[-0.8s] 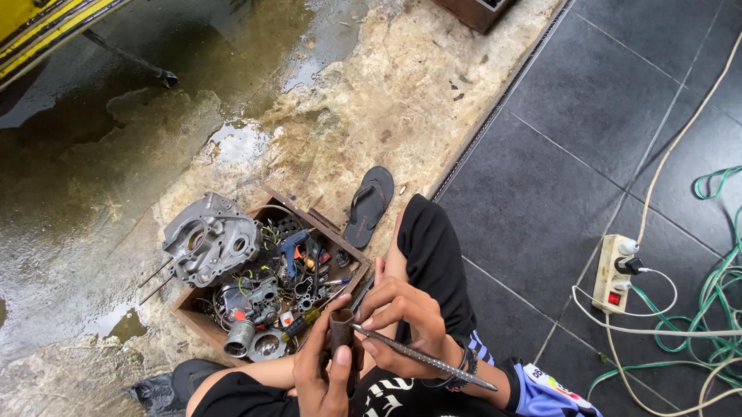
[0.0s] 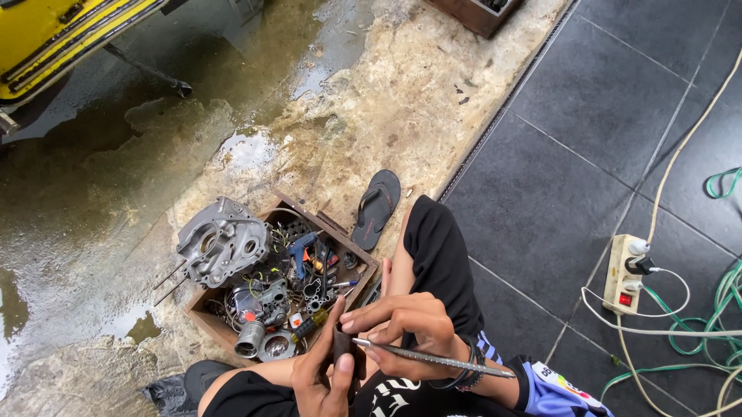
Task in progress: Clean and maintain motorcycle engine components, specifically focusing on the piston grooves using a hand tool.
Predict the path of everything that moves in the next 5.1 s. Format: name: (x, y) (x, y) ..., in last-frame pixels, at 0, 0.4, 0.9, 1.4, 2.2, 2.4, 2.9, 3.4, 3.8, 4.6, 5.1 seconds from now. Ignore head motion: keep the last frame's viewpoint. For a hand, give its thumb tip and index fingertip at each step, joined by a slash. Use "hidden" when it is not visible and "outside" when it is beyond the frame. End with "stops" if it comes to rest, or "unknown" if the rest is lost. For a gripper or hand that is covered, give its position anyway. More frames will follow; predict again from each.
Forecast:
dark brown metal cylinder: (343, 345) (339, 340) (338, 337) (340, 338) (340, 334) (336, 332) (345, 331) (361, 340) (360, 338) (360, 343) (355, 344)
long thin metal file: (432, 359) (431, 357) (427, 354) (429, 354) (425, 352) (425, 349) (431, 343) (453, 349) (448, 365) (453, 371) (450, 366)
left hand: (345, 350)/(336, 300) (344, 346)/(335, 297) (341, 344)/(331, 298) (344, 339)/(338, 295) (343, 335)/(338, 290) (339, 334)/(334, 288) (344, 333)/(340, 286) (362, 344)/(357, 290) (366, 344)/(348, 289) (365, 350)/(351, 297) (360, 349)/(344, 296)
right hand: (370, 349)/(384, 346) (365, 350)/(380, 345) (358, 340)/(380, 342) (361, 340)/(379, 341) (361, 335)/(381, 335) (356, 339)/(376, 338) (363, 328)/(384, 333) (388, 335)/(396, 336) (383, 340)/(400, 342) (383, 347)/(400, 352) (377, 348)/(399, 352)

